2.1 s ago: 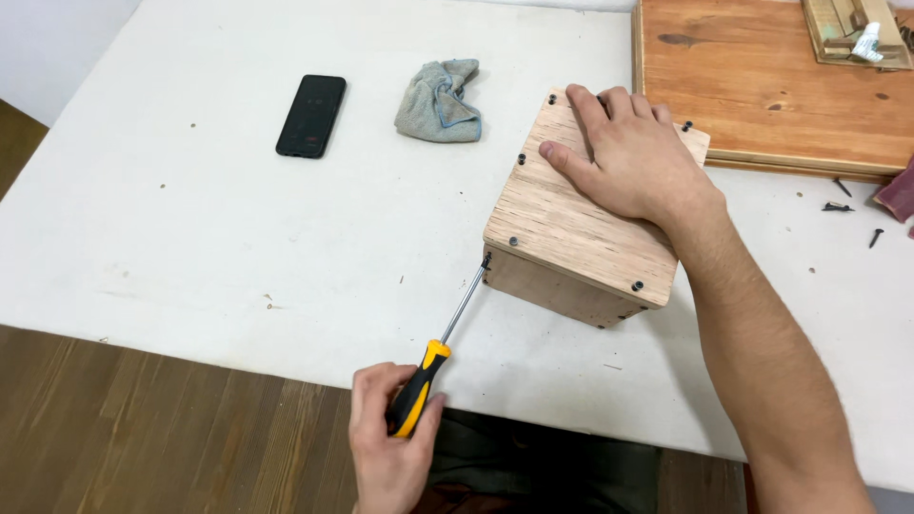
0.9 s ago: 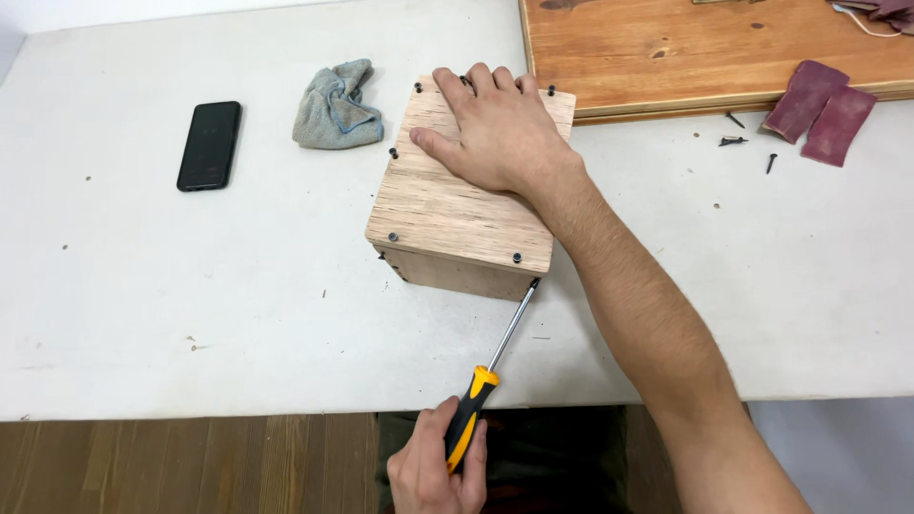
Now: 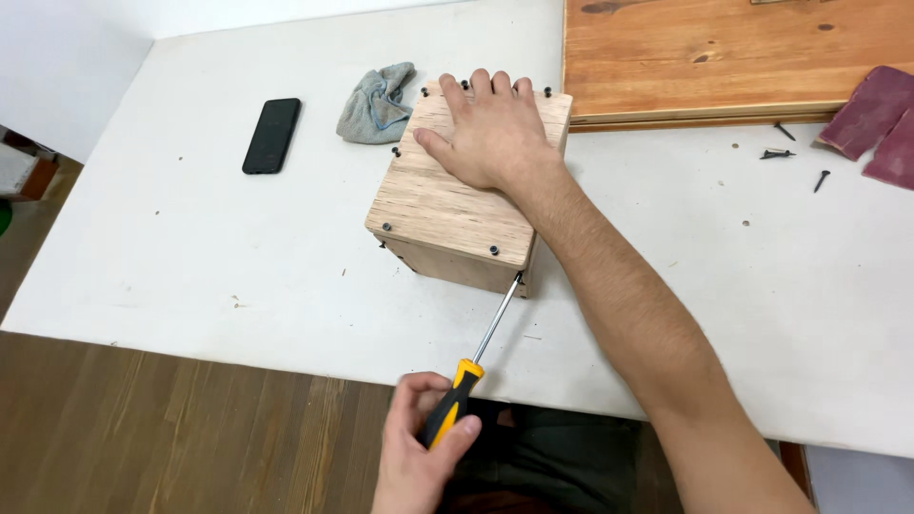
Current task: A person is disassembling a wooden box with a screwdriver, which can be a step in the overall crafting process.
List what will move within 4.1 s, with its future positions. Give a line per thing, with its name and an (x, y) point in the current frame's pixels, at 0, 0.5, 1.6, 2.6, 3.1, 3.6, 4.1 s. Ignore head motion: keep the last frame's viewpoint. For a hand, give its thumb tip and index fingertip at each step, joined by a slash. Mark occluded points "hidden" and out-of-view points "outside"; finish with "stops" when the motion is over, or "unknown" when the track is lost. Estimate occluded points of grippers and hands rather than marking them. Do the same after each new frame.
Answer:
yellow and black screwdriver: (470, 370) (473, 376) (460, 386) (366, 331) (365, 332) (361, 329) (385, 342)
plywood box: (468, 188) (466, 188) (473, 191) (400, 152) (404, 146) (409, 147) (409, 153)
left hand: (474, 422)/(449, 391) (482, 423)/(455, 399) (456, 450)/(442, 399) (357, 365)/(343, 338) (359, 359)/(343, 343) (344, 356)/(337, 336) (346, 352)/(378, 354)
right hand: (415, 130)/(445, 82) (417, 127)/(451, 76) (529, 269)/(476, 212) (424, 249)/(395, 200) (406, 252)/(403, 206) stops

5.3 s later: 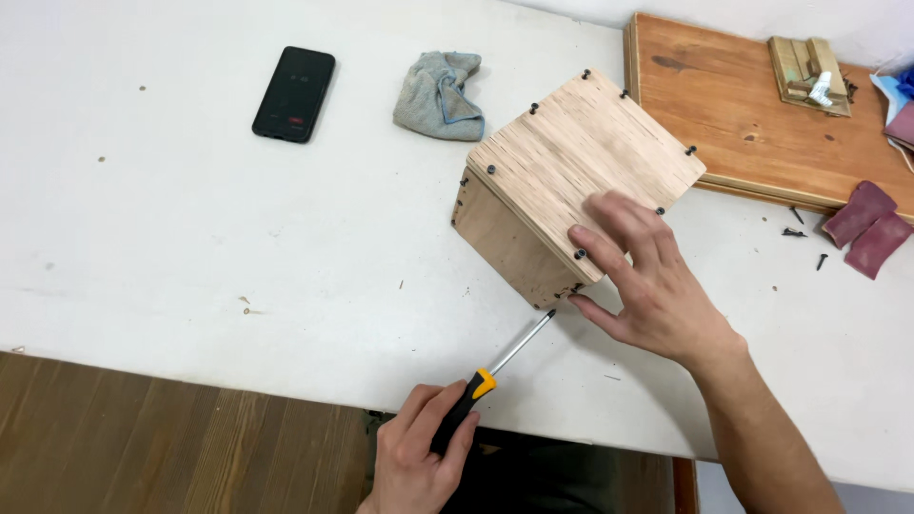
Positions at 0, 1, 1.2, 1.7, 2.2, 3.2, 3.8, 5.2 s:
yellow and black screwdriver: (484, 380) (483, 368) (483, 368) (489, 369) (485, 368) (494, 386) (496, 397) (498, 399)
plywood box: (571, 190) (561, 191) (562, 191) (561, 188) (557, 188) (554, 185) (556, 193) (557, 203)
left hand: (473, 413)/(466, 386) (471, 399)/(463, 373) (472, 398)/(464, 372) (475, 392)/(471, 372) (469, 398)/(465, 379) (458, 392)/(493, 402) (474, 427)/(483, 420) (487, 441)/(481, 408)
right hand: (571, 297)/(574, 233) (616, 122)/(634, 133) (620, 121)/(640, 139) (621, 122)/(642, 139) (618, 122)/(639, 143) (620, 120)/(642, 144) (618, 127)/(647, 157) (612, 134)/(633, 154)

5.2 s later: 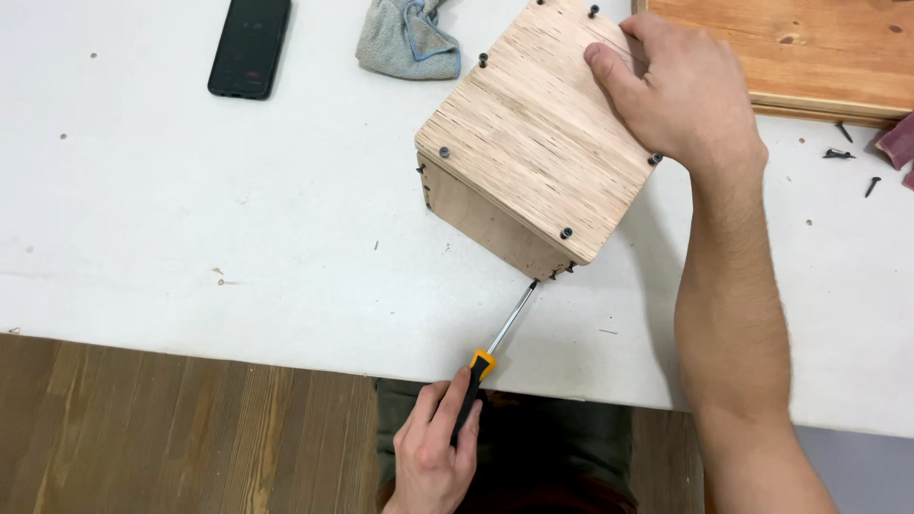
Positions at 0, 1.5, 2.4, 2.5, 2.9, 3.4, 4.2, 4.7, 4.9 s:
yellow and black screwdriver: (484, 360) (491, 365) (490, 368) (492, 369) (487, 377) (369, 300) (374, 287) stops
plywood box: (540, 141) (537, 139) (537, 140) (538, 138) (542, 139) (559, 150) (570, 152) stops
left hand: (473, 402)/(464, 370) (498, 419)/(470, 398) (453, 384)/(475, 421) (505, 436)/(471, 397) (451, 393)/(498, 417) (365, 337)/(347, 318) (366, 323)/(351, 303) (366, 322)/(351, 302) (367, 312)/(353, 293)
right hand: (598, 48)/(628, 71) (597, 45)/(637, 78) (597, 49)/(641, 79) (597, 48)/(641, 78) (597, 51)/(632, 79) (603, 47)/(619, 51) stops

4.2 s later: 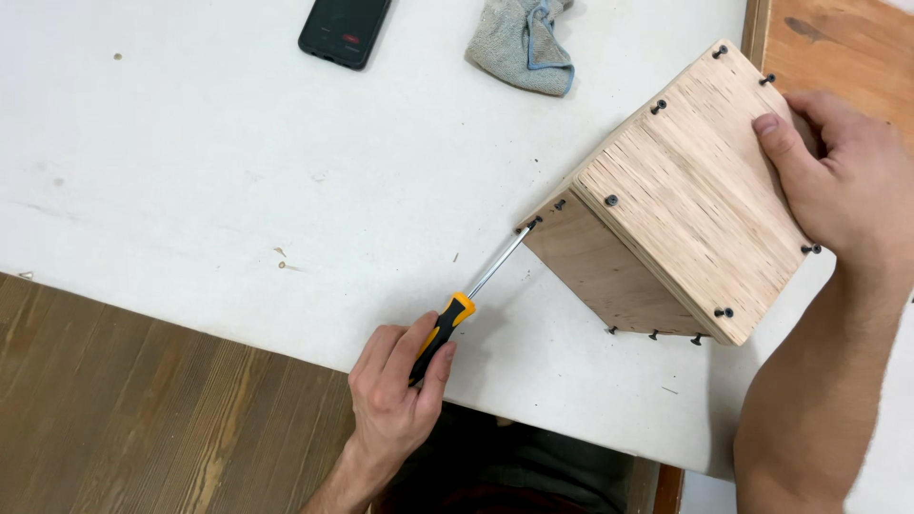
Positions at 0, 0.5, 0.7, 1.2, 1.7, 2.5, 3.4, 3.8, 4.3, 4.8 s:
yellow and black screwdriver: (461, 306) (463, 304) (463, 300) (455, 290) (458, 294) (452, 295) (455, 318) (442, 314) (444, 314) (445, 321)
plywood box: (678, 203) (678, 203) (677, 201) (666, 198) (663, 197) (660, 198) (665, 201) (658, 204) stops
left hand: (447, 343)/(434, 318) (447, 342)/(434, 317) (447, 330)/(441, 309) (440, 315)/(428, 303) (441, 335)/(428, 292) (443, 314)/(439, 288) (456, 357)/(447, 322) (425, 333)/(435, 310) (442, 341)/(430, 308) (433, 343)/(414, 311)

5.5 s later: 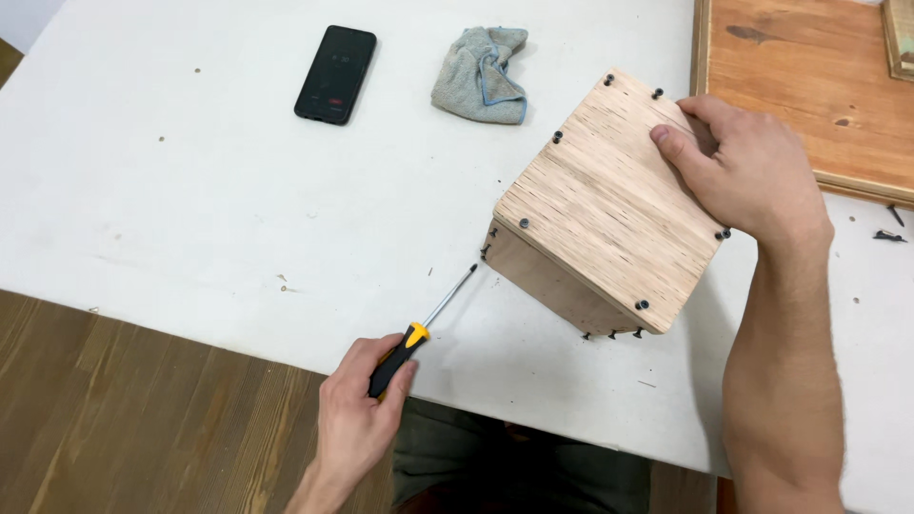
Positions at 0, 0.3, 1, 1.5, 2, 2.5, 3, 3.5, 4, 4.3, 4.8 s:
yellow and black screwdriver: (417, 334) (423, 330) (425, 327) (428, 325) (425, 328) (444, 371) (452, 388) (443, 391) stops
plywood box: (601, 210) (603, 210) (604, 209) (605, 209) (604, 210) (610, 228) (609, 236) stops
left hand: (408, 365)/(402, 340) (417, 356)/(412, 331) (416, 352)/(413, 329) (422, 347)/(415, 327) (421, 346)/(409, 329) (442, 393)/(434, 374) (453, 422)/(438, 406) (440, 419)/(428, 399) (443, 419)/(423, 396) (459, 435)/(437, 411) (448, 425)/(431, 396)
right hand: (664, 130)/(676, 131) (665, 130)/(677, 133) (668, 130)/(677, 124) (667, 130)/(676, 131) (666, 132)/(675, 128) (656, 145)/(662, 137) (650, 150)/(654, 140) stops

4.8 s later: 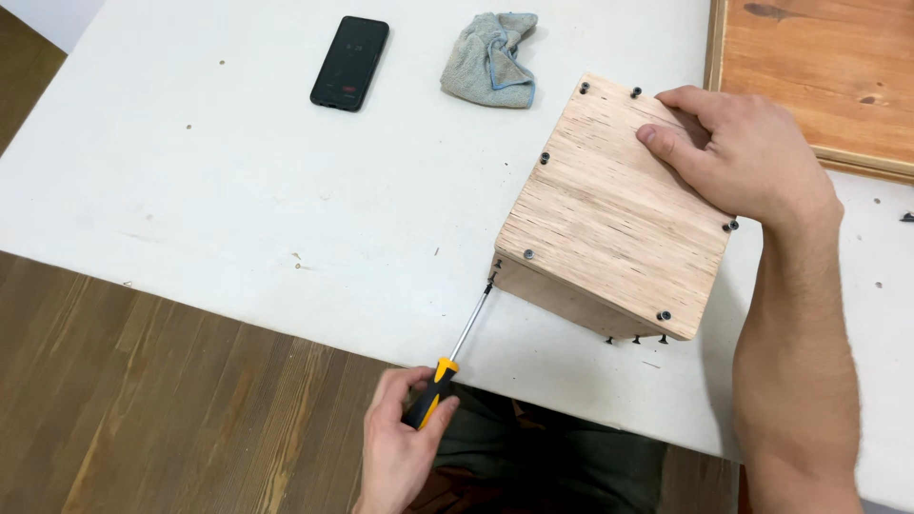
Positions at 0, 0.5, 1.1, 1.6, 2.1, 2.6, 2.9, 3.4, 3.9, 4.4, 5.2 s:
yellow and black screwdriver: (446, 370) (381, 318) (421, 186) (412, 218) stops
black screw: (634, 93) (634, 93) (634, 93) (641, 73) hidden hidden hidden (824, 96) hidden hidden hidden
black screw: hidden hidden hidden hidden hidden (739, 108) (742, 103) (773, 138) (893, 209) hidden hidden
black screw: (730, 226) (730, 226) (730, 226) (730, 226) (730, 226) (730, 226) (730, 226) (730, 226) (730, 226) (730, 226) (738, 207)
left hand: (452, 401)/(436, 374) (381, 338)/(376, 321) (411, 188)/(404, 195) (621, 88)/(624, 72) (646, 79)/(626, 70) (638, 78)/(624, 72) (701, 26)/(655, 52) (777, 118)/(768, 113) (648, 86)/(659, 63) (582, 107)/(575, 91) (584, 72)/(566, 75)
right hand: (649, 129)/(657, 124) (651, 120)/(659, 114) (706, 124)/(712, 117) (729, 119)/(741, 126) (721, 119)/(731, 120) (734, 120)/(739, 116) (754, 95)/(738, 89) (790, 120)/(785, 105) (904, 207)/(901, 191) (853, 154)/(848, 157) (734, 214)/(752, 221)

